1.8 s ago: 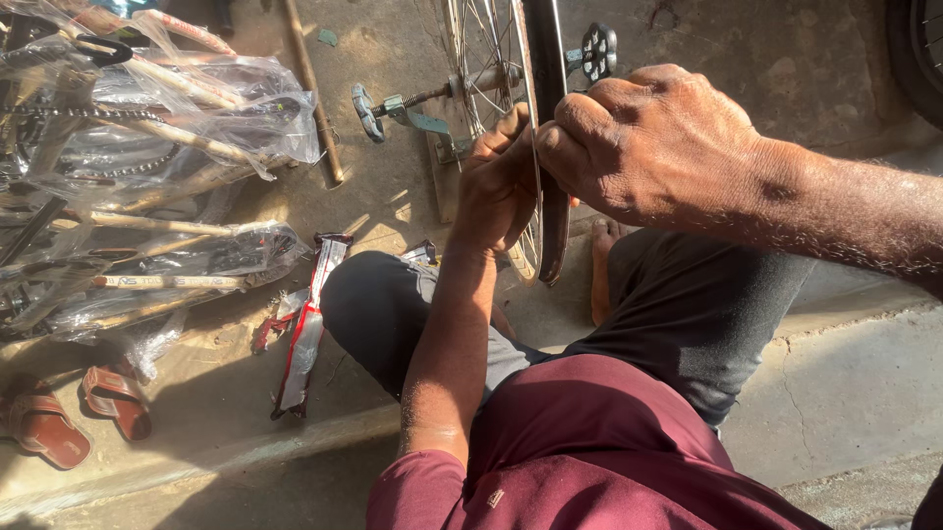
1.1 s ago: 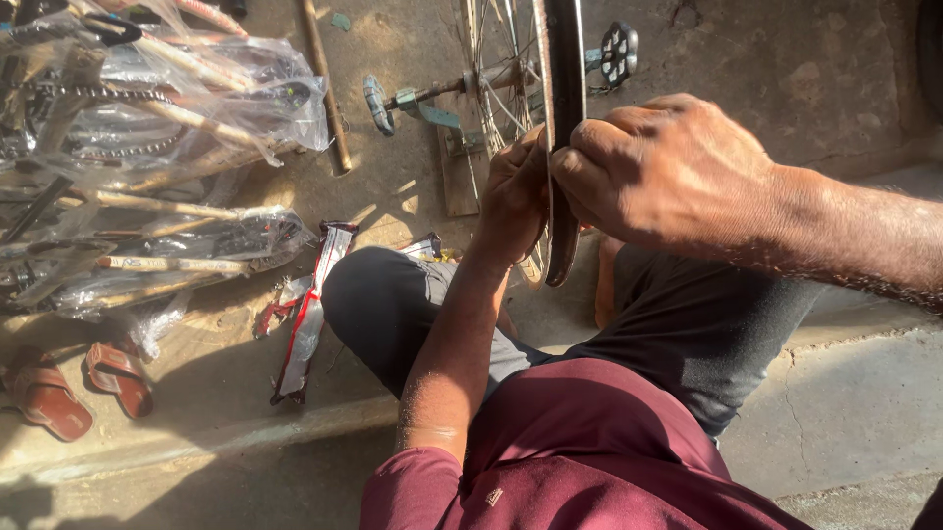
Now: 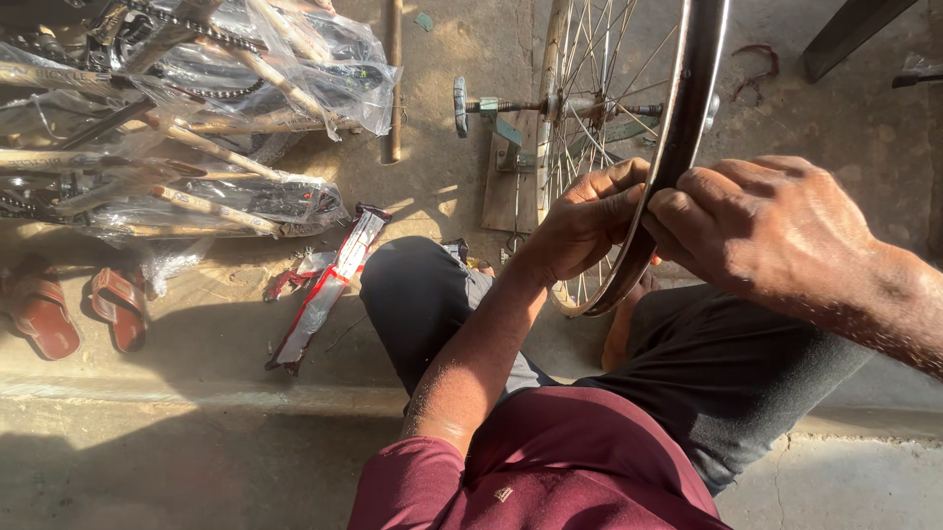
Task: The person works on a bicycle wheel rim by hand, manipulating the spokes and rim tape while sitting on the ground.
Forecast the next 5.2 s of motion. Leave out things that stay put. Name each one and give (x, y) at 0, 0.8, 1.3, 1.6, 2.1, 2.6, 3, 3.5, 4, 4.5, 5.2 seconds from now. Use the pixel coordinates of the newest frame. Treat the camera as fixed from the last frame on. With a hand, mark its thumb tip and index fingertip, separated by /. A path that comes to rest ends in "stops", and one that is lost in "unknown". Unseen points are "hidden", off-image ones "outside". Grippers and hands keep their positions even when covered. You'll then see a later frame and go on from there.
spoked bicycle wheel: (634, 118) (638, 115) (621, 120) (619, 112) (620, 121) (636, 102) (628, 92) (610, 104) (621, 103) (592, 109) (603, 108)
round metal spoke wrench: hidden (739, 160) (733, 139) (704, 150) (676, 142) hidden hidden hidden hidden hidden hidden
left hand: (630, 186)/(663, 190) (628, 164)/(652, 182) (614, 151)/(636, 173) (613, 161)/(637, 171) (611, 130)/(630, 171) (582, 161)/(640, 148) (618, 146)/(630, 161) (612, 141)/(624, 179) (563, 168)/(630, 140) (588, 238)/(586, 215) (594, 156)/(599, 155)
right hand: (664, 246)/(657, 197) (721, 127)/(712, 124) (721, 117)/(704, 99) (695, 126)/(676, 103) (660, 106)/(644, 106) (634, 111)/(638, 111) (655, 83)/(643, 82) (655, 90)/(650, 83) (658, 85)/(654, 82) (683, 74)/(679, 69) (679, 78)/(677, 78)

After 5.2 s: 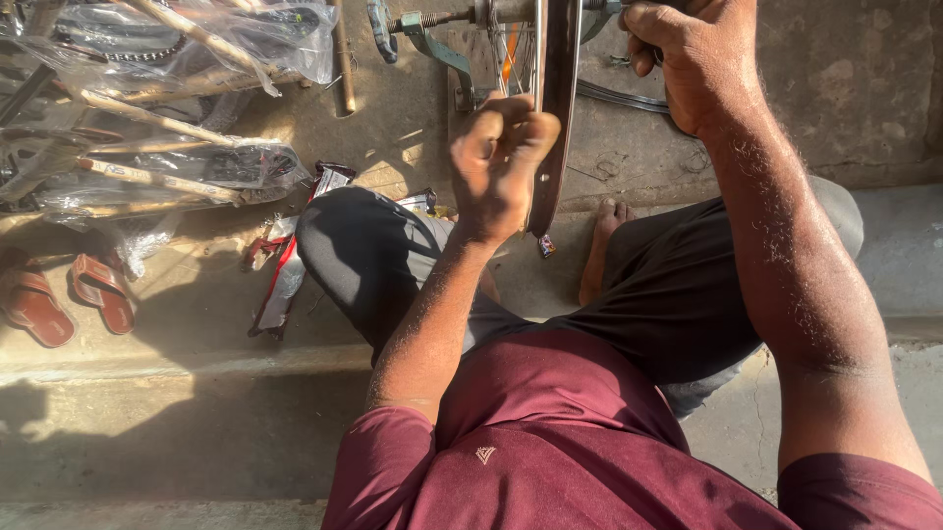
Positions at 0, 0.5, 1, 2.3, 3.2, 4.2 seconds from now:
spoked bicycle wheel: (542, 59) (546, 71) (544, 70) (519, 91) (545, 73) (549, 69)
left hand: (533, 117)/(545, 114) (512, 77)/(518, 47) (524, 165)/(546, 156) (535, 180)/(530, 172) (538, 77)/(565, 105) (544, 92)/(574, 104)
right hand: (637, 15)/(635, 14) (620, 30)/(615, 22) (579, 85)/(575, 80) (531, 139)/(535, 133) (630, 50)/(623, 41) (562, 129)/(566, 114)

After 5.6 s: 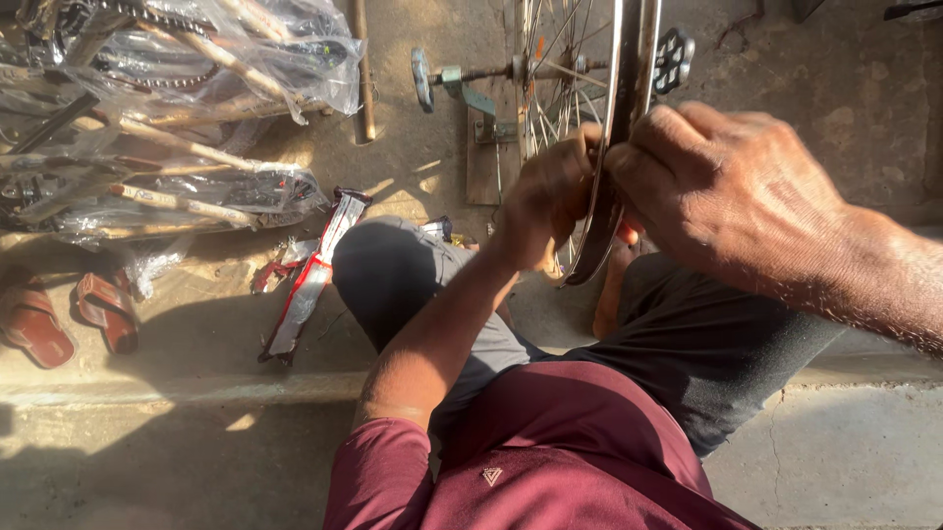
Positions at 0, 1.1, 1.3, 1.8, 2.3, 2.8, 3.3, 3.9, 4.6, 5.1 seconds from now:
spoked bicycle wheel: (597, 88) (585, 38) (579, 38) (593, 1) outside outside outside outside outside outside
round metal spoke wrench: hidden (692, 17) (697, 19) outside hidden hidden hidden hidden hidden hidden
left hand: (592, 184)/(626, 143) (604, 26)/outside (597, 11)/outside (614, 15)/outside (635, 8)/outside (656, 7)/outside (647, 2)/outside stops
right hand: (652, 205)/(614, 151) (711, 27)/(697, 12) (721, 23)/(709, 26) outside (589, 13)/outside (603, 14)/outside (598, 25)/(599, 15) (583, 16)/outside (614, 14)/outside outside

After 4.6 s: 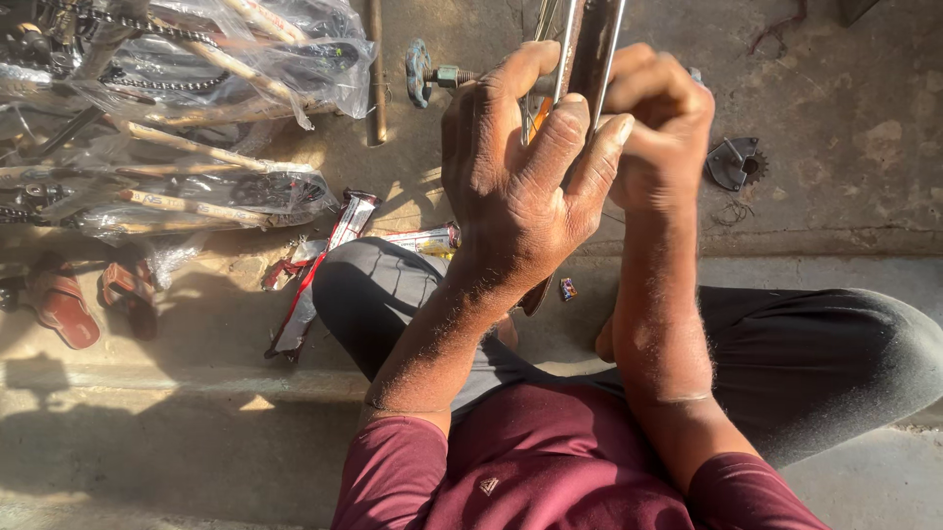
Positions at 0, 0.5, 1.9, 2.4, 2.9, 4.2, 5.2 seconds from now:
left hand: (621, 122)/(583, 102) (622, 124)/(582, 104) (626, 135)/(592, 121) (636, 138)/(605, 121) (631, 126)/(598, 114) (582, 102)/(577, 65) (580, 105)/(567, 58)
right hand: (595, 115)/(612, 95) (565, 84)/(565, 73) (582, 116)/(599, 91) (564, 95)/(561, 98) (621, 145)/(607, 129) (586, 158)/(595, 109) (566, 99)/(572, 84)

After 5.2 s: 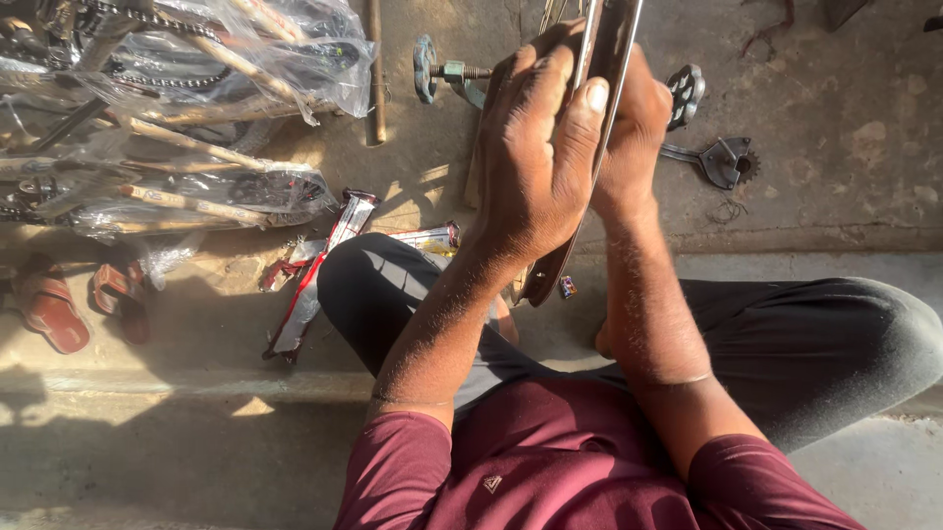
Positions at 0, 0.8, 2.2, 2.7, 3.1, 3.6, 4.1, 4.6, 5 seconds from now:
spoked bicycle wheel: (597, 74) (594, 70) (599, 59) (608, 58) (609, 56) (605, 61) (608, 61) (601, 72) (602, 68)
left hand: (594, 88)/(580, 44) (585, 106)/(582, 72) (591, 83)/(582, 48) (593, 98)/(587, 50) (594, 96)/(580, 51) (598, 98)/(591, 55) (606, 83)/(589, 48) (605, 94)/(583, 48) (599, 92)/(576, 43)
right hand: (574, 87)/(580, 73) (593, 147)/(593, 125) (613, 128)/(611, 57) (608, 142)/(579, 111) (579, 100)/(608, 65) (608, 112)/(606, 74) (608, 113)/(599, 85) (632, 114)/(608, 102) (626, 108)/(592, 90)

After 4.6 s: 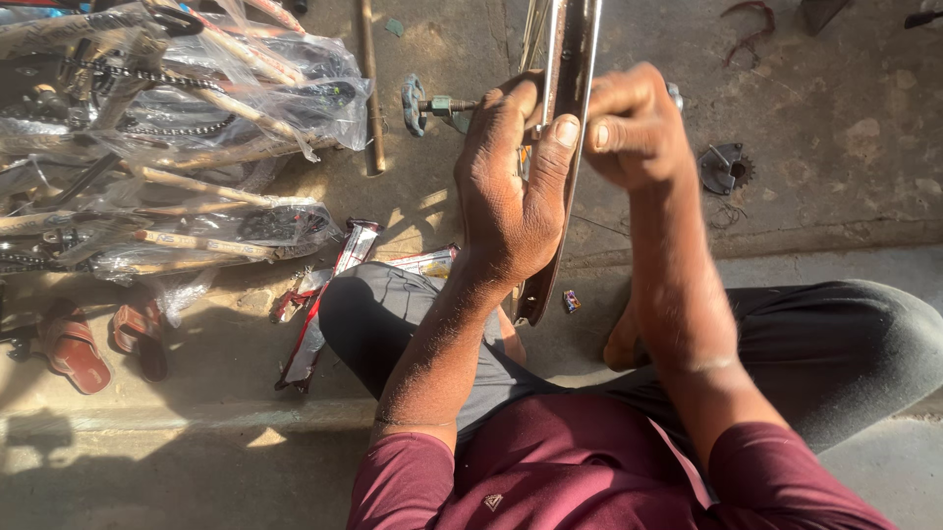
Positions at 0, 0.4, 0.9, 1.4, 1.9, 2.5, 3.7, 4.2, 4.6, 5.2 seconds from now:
spoked bicycle wheel: (560, 103) (560, 99) (562, 89) (553, 135) (568, 136) (563, 124) (579, 133) (585, 124) (579, 122) (585, 106)
round metal spoke wrench: hidden hidden hidden hidden (637, 87) (669, 80) (661, 88) hidden hidden hidden
left hand: (565, 124)/(542, 81) (559, 123)/(533, 77) (560, 118)/(537, 71) (560, 112)/(545, 69) (565, 129)/(539, 151) (565, 145)/(532, 70) (591, 165)/(554, 70) (588, 147)/(560, 78) (578, 135)/(556, 76) (582, 132)/(561, 73)
right hand: (598, 138)/(573, 128) (592, 132)/(558, 117) (548, 111)/(570, 94) (530, 132)/(529, 108) (653, 102)/(649, 87) (687, 90)/(676, 83) (674, 90)/(667, 88) (570, 132)/(574, 111) (584, 143)/(574, 119) (549, 163)/(543, 119)

